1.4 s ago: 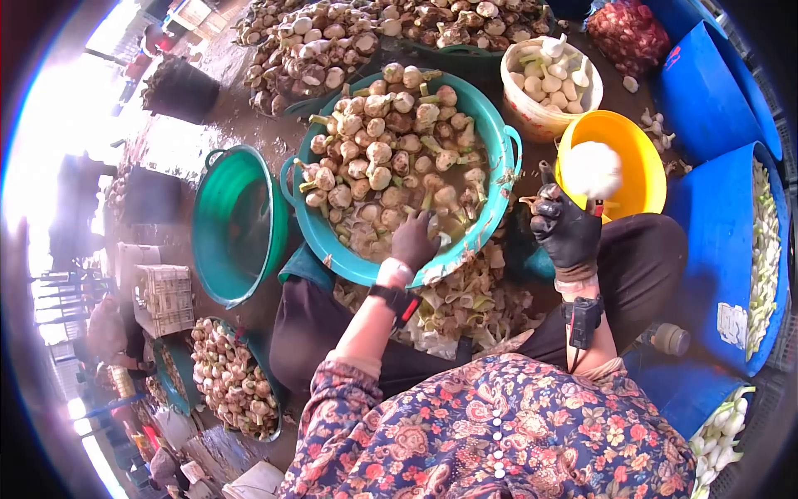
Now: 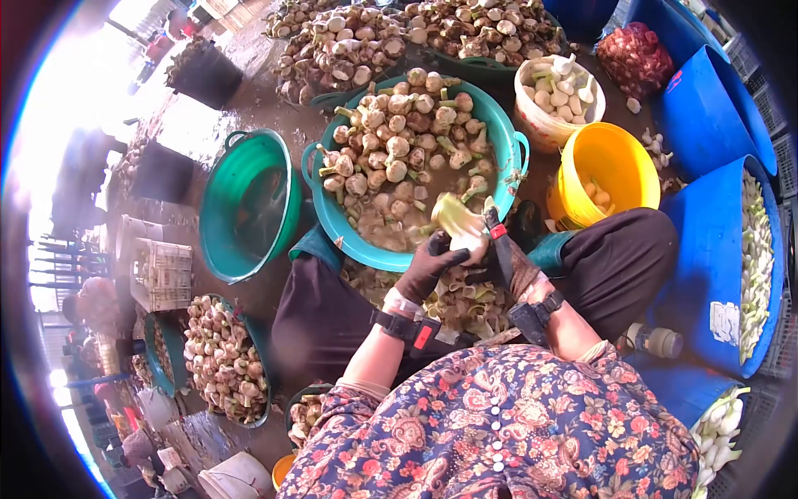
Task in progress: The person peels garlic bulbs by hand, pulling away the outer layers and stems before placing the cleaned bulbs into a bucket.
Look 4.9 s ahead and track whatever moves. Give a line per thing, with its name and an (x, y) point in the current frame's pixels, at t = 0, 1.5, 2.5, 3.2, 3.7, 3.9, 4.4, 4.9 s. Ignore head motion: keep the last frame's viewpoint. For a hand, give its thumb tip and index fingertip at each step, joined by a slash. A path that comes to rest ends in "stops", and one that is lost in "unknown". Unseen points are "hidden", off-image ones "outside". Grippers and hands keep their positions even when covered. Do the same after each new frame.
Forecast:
garlic bulb: (465, 236) (529, 200) hidden hidden hidden hidden hidden hidden
garlic bulb: hidden hidden hidden hidden (463, 231) (459, 243) (458, 246) (455, 258)
left hand: (462, 253)/(459, 232) (430, 272)/(413, 265) (466, 231)/(454, 209) (480, 200)/(475, 195) (475, 239)/(463, 214) (478, 258)/(460, 226) (464, 258)/(461, 234) (463, 271)/(456, 255)
right hand: (484, 216)/(462, 234) (553, 188)/(530, 182) (487, 219)/(480, 229) (498, 210)/(490, 219) (480, 222)/(468, 233) (465, 232)/(470, 239) (483, 220)/(465, 235) (457, 256)/(465, 248)

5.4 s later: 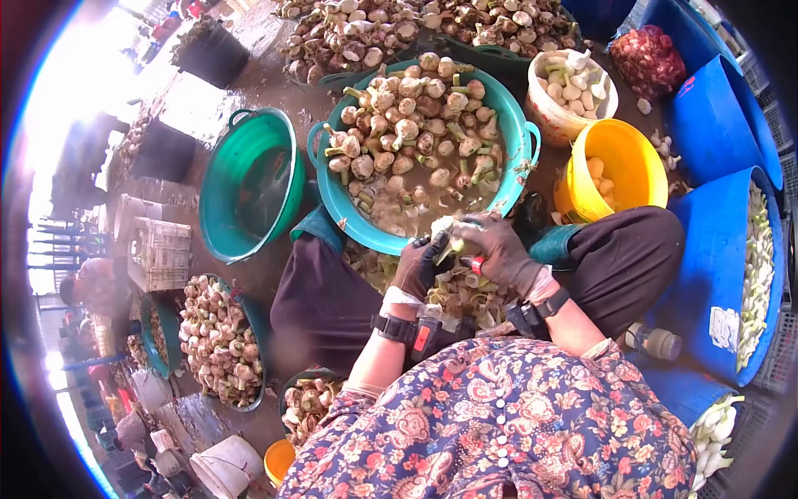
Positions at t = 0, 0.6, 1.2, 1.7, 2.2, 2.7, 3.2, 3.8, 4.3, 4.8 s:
garlic bulb: (449, 232) (508, 205) (517, 191) hidden hidden hidden hidden hidden hidden hidden
garlic bulb: hidden hidden hidden (443, 210) (470, 218) (457, 233) (455, 235) (462, 243) (445, 241) (455, 248)
left hand: (445, 239)/(447, 237) (395, 267)/(401, 250) (474, 242)/(469, 241) (446, 211)/(444, 205) (454, 224)/(452, 214) (461, 247)/(452, 223) (456, 241)/(453, 225) (458, 244)/(457, 237) (428, 235)/(434, 233) (431, 236)/(435, 233)
right hand: (468, 250)/(458, 232) (524, 199)/(521, 206) (547, 183)/(528, 183) (505, 192)/(487, 210) (486, 209)/(474, 206) (467, 220)/(467, 232) (475, 218)/(471, 237) (472, 222)/(471, 247) (464, 247)/(461, 230) (463, 236)/(463, 239)

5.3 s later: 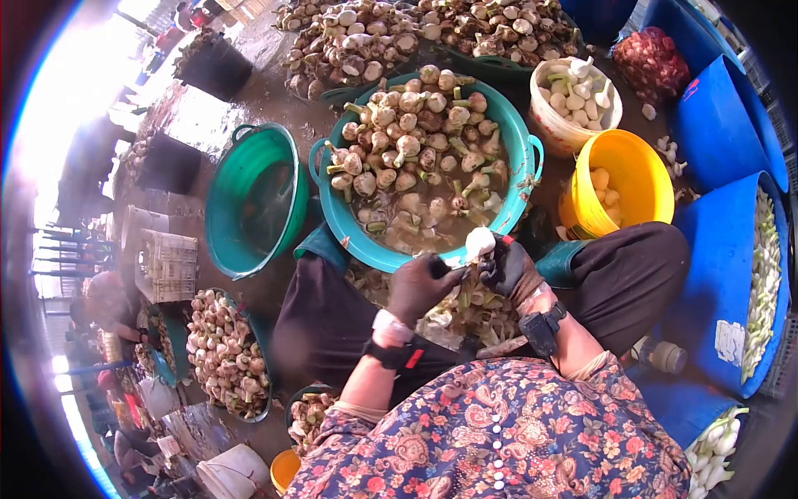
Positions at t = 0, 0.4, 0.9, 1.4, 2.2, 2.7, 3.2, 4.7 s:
garlic bulb: hidden hidden (462, 217) (456, 263) (465, 284) (437, 265) (504, 244) hidden
left hand: (460, 276)/(442, 269) (456, 262)/(451, 257) (471, 215)/(461, 208) (465, 279)/(459, 255) (453, 291)/(449, 284) (446, 280)/(444, 263) (405, 298)/(412, 282) (450, 255)/(444, 249)
right hand: (482, 249)/(477, 248) (499, 227)/(490, 237) (515, 197)/(508, 211) (469, 244)/(474, 260) (458, 272)/(453, 274) (459, 289)/(445, 269) (517, 223)/(501, 229) (508, 215)/(489, 229)

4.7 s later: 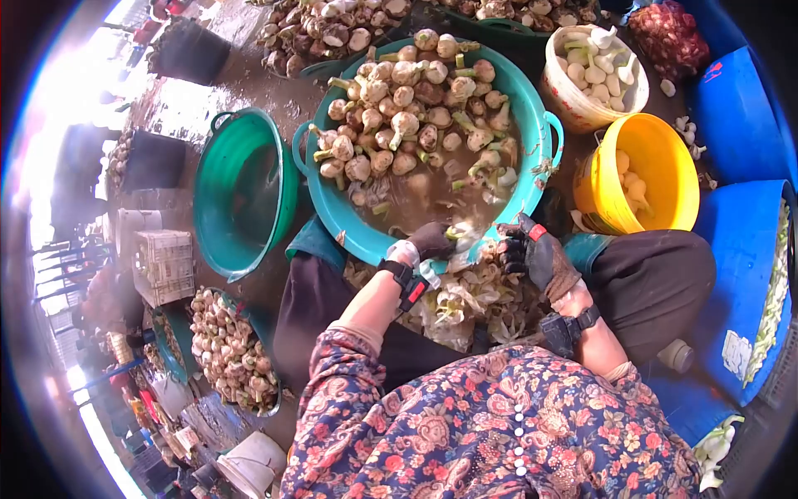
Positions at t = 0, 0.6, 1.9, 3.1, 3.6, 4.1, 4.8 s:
garlic bulb: hidden hidden (480, 270) (507, 259) (505, 263) (587, 207) hidden
garlic bulb: hidden hidden hidden (462, 201) (462, 201) (462, 201) (476, 231)
left hand: (456, 246)/(450, 237) (419, 219)/(422, 204) (469, 276)/(467, 264) (496, 267)/(493, 260) (495, 266)/(495, 254) (433, 263)/(433, 245) (488, 247)/(481, 220)
right hand: (526, 214)/(503, 228) (530, 212)/(510, 224) (477, 289)/(473, 266) (521, 226)/(513, 238) (515, 227)/(509, 246) (594, 198)/(569, 196) (497, 227)/(503, 241)

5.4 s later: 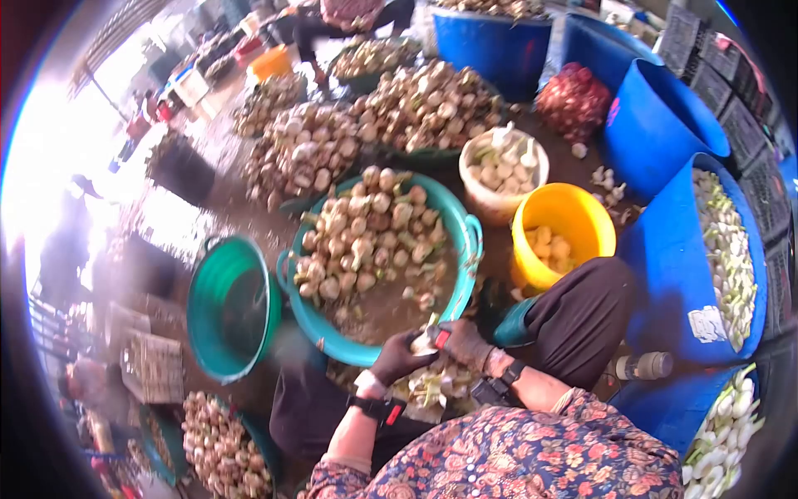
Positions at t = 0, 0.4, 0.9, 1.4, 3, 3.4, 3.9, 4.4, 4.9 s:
garlic bulb: (425, 344) (439, 345) (441, 349) (412, 343) (483, 286) hidden hidden hidden hidden
garlic bulb: hidden hidden hidden hidden hidden hidden (430, 321) (446, 337) (420, 344)
left hand: (435, 355)/(429, 335) (442, 353)/(434, 331) (429, 348)/(426, 351) (399, 340)/(409, 340) (445, 351)/(438, 343) (431, 285)/(430, 291) (449, 334)/(436, 320) (442, 349)/(423, 326) (414, 345)/(412, 339)
right hand: (430, 332)/(436, 340) (442, 321)/(430, 343) (430, 329)/(432, 341) (424, 353)/(417, 342) (485, 274)/(466, 277) (476, 268)/(454, 287) (437, 317)/(448, 320) (443, 312)/(440, 337) (431, 346)/(419, 325)

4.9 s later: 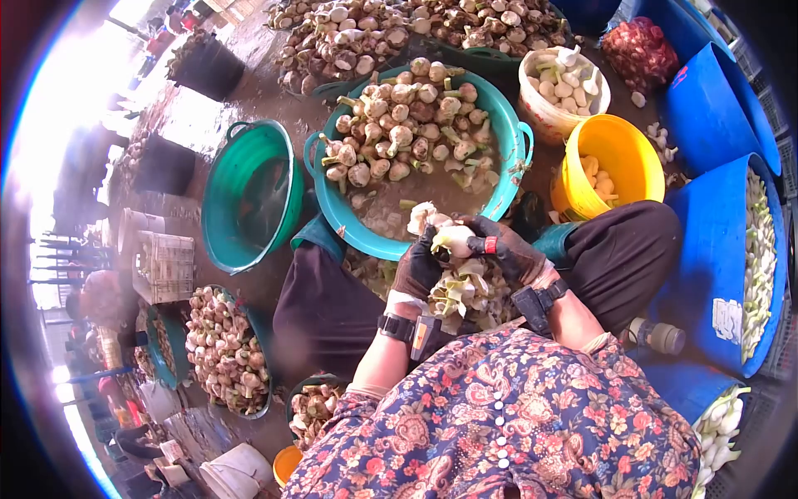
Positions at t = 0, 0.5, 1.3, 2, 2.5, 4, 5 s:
garlic bulb: (455, 241) (487, 224) hidden hidden hidden hidden hidden
garlic bulb: hidden hidden hidden (473, 228) (472, 238) (453, 242) (458, 235)
left hand: (447, 242)/(445, 236) (425, 265)/(430, 253) (499, 164)/(481, 155) (485, 248)/(471, 182) (478, 250)/(453, 201) (434, 232)/(443, 231) (436, 236)/(435, 228)
right hand: (470, 243)/(458, 220) (505, 203)/(498, 220) (570, 162)/(542, 156) (475, 224)/(488, 228) (473, 229)/(468, 239) (465, 245)/(452, 226) (469, 235)/(456, 230)

